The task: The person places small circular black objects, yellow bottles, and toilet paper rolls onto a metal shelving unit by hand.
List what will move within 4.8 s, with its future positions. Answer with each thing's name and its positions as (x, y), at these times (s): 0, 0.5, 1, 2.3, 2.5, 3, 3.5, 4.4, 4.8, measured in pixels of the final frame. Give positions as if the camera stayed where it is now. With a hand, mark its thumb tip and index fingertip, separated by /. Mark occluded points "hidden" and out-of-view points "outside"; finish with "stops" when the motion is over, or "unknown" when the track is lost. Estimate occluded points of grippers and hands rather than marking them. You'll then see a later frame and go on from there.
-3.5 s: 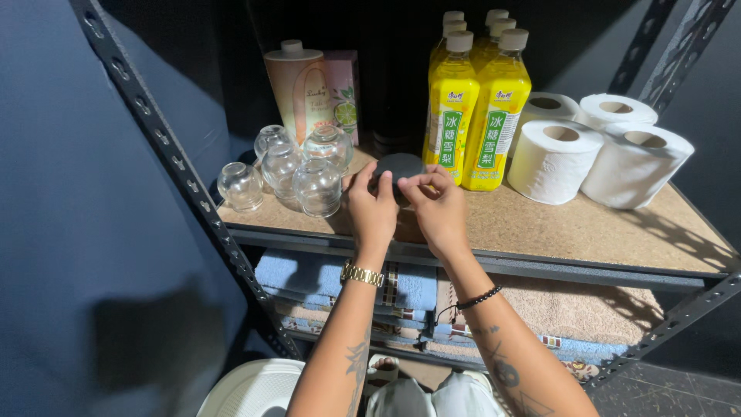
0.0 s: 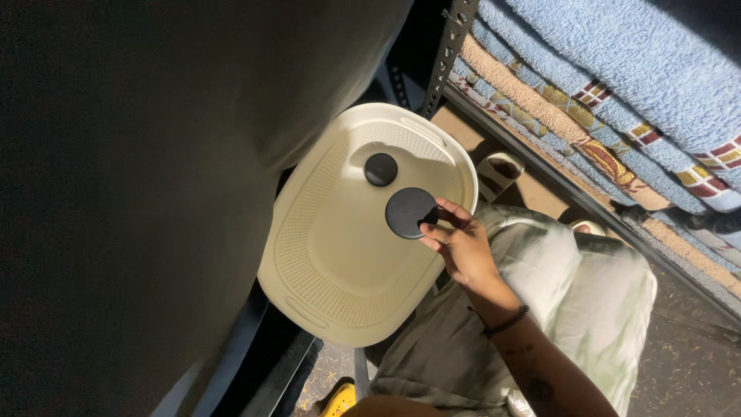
round black stone: (411, 213) (411, 210) (412, 208) (390, 180) (398, 171) (411, 173) (413, 171) hidden hidden
right hand: (421, 225)/(435, 200) (420, 222)/(434, 198) (423, 224)/(435, 200) (393, 193)/(407, 179) (405, 183)/(412, 173) (425, 182)/(420, 185) (416, 182)/(418, 166) outside unknown

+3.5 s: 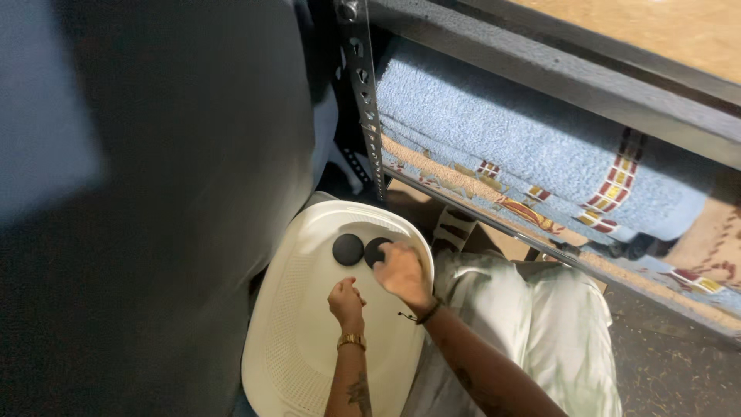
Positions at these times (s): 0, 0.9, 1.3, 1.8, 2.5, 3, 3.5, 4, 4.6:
round black stone: hidden hidden outside outside (606, 330) (367, 267) hidden hidden hidden
left hand: (348, 283)/(354, 280) (689, 225)/(692, 233) unknown
right hand: (381, 262)/(380, 245) outside outside outside (564, 384)/(660, 264) (380, 293)/(370, 249) (384, 270)/(383, 247) (372, 267)/(378, 244) (373, 272)/(374, 251)

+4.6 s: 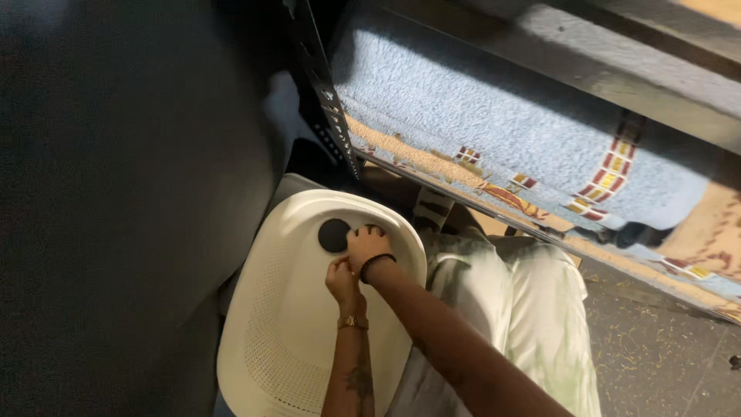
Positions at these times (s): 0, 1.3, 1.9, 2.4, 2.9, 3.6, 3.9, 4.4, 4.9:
round black stone: hidden hidden hidden hidden (451, 296) (316, 241) (318, 244) (325, 237) (329, 233)

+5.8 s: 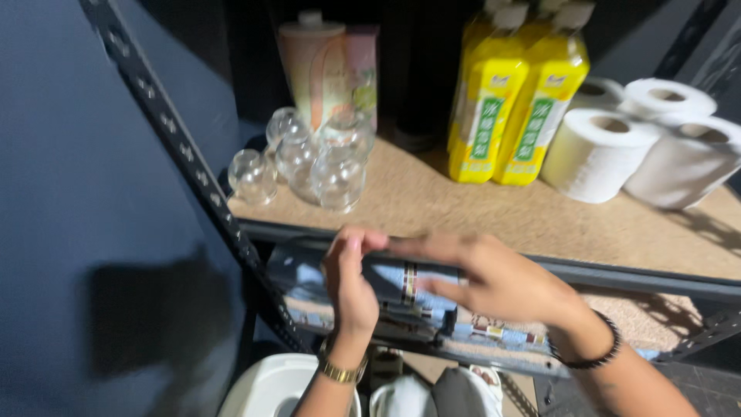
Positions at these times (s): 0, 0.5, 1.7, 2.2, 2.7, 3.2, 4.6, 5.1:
round black stone: hidden hidden (410, 98) (274, 321) outside (275, 410) (283, 407) (283, 407)
left hand: (351, 237)/(380, 246) (405, 85)/(410, 91) (397, 117)/(374, 96) (279, 357)/(250, 303) outside/(259, 409) (283, 416)/(267, 395) outside (361, 283)/(345, 261)
right hand: (414, 287)/(391, 246) (411, 121)/(432, 126) (412, 127)/(435, 88) (302, 349)/(285, 300) outside/(262, 402) outside/(275, 392) outside/(301, 409) (382, 312)/(384, 316)

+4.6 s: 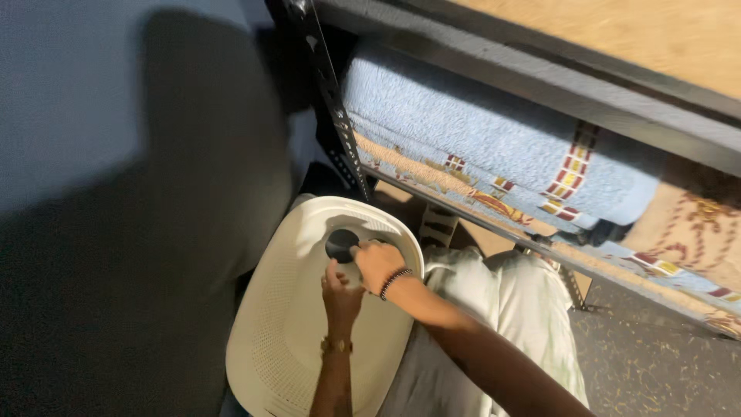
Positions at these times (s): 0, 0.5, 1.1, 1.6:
left hand: (364, 281)/(330, 262) (663, 225)/(667, 157) outside outside
right hand: (359, 281)/(362, 262) outside outside outside

